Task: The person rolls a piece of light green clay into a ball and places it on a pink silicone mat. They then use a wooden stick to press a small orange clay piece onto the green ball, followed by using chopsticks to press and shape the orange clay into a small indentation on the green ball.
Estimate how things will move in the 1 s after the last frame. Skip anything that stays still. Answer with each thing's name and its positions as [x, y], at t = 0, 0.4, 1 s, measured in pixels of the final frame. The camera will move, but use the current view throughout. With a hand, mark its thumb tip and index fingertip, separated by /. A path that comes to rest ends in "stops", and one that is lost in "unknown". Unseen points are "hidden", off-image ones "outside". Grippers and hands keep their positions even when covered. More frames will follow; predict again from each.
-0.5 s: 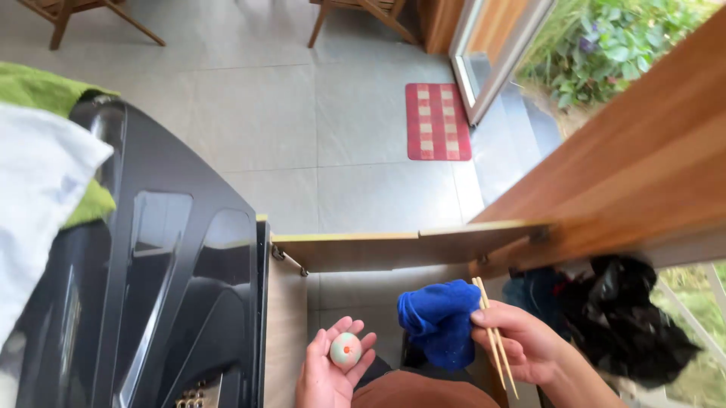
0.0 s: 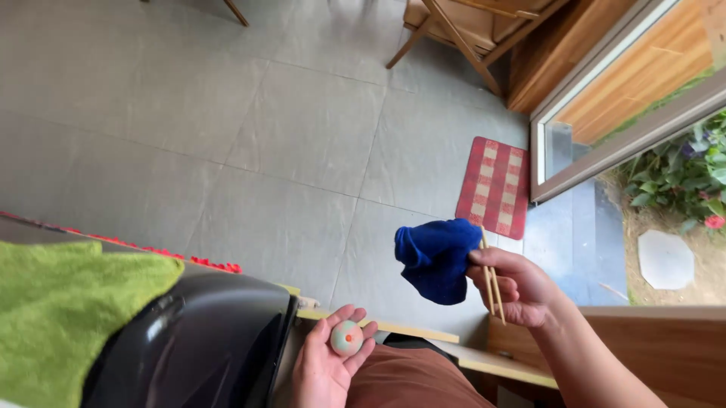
light green clay ball with orange dot: [346, 338] [365, 237] [429, 97]
blue cloth: [437, 258] [443, 181] [464, 69]
pair of wooden chopsticks: [491, 280] [496, 190] [496, 60]
left hand: [321, 325]/[351, 311] [343, 220]/[367, 214] [406, 92]/[417, 90]
right hand: [475, 261]/[492, 274] [476, 171]/[494, 182] [483, 59]/[501, 58]

